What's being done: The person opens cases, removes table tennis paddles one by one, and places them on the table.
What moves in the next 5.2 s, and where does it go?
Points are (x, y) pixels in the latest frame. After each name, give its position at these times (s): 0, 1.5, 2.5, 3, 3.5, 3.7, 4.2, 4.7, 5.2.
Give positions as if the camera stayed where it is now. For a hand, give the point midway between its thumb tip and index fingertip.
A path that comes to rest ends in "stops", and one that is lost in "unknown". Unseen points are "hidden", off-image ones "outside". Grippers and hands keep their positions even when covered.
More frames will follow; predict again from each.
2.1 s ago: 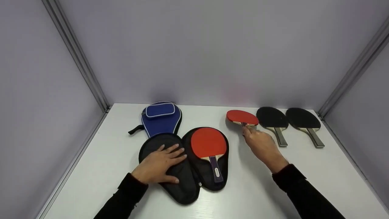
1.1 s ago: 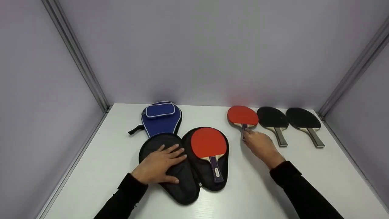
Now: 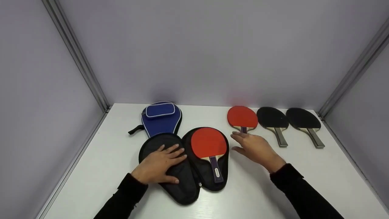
red table tennis paddle: (210, 148) (210, 148) (211, 139) (213, 134) (216, 130) (223, 127) (244, 126) (272, 126) (293, 130)
right hand: (233, 141) (217, 175) (219, 155) (225, 143) (233, 138) (242, 136) (266, 139) (291, 143) (313, 150)

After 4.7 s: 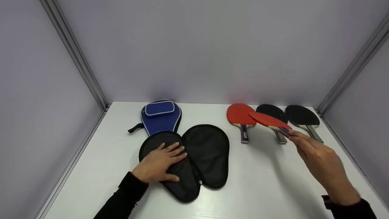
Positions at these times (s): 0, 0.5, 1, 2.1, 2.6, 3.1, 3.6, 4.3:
red table tennis paddle: (272, 123) (293, 126) (305, 137) (309, 143) (307, 145) stops
right hand: (291, 140) (313, 146) (323, 157) (320, 165) (318, 169) (318, 173) (316, 175) (283, 162)

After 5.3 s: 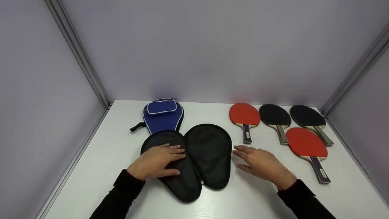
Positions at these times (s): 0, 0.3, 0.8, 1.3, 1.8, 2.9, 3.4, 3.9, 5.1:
black paddle case: (191, 159) (191, 159) (191, 159) (191, 159) (191, 159) (200, 157) (204, 153) (205, 154) (202, 148)
left hand: (183, 162) (181, 157) (165, 140) (154, 141) (157, 136) (183, 122) (194, 130) (200, 131) (208, 169)
right hand: (236, 157) (230, 159) (228, 160) (228, 161) (228, 161) (228, 161) (226, 161) (229, 160) (238, 149)

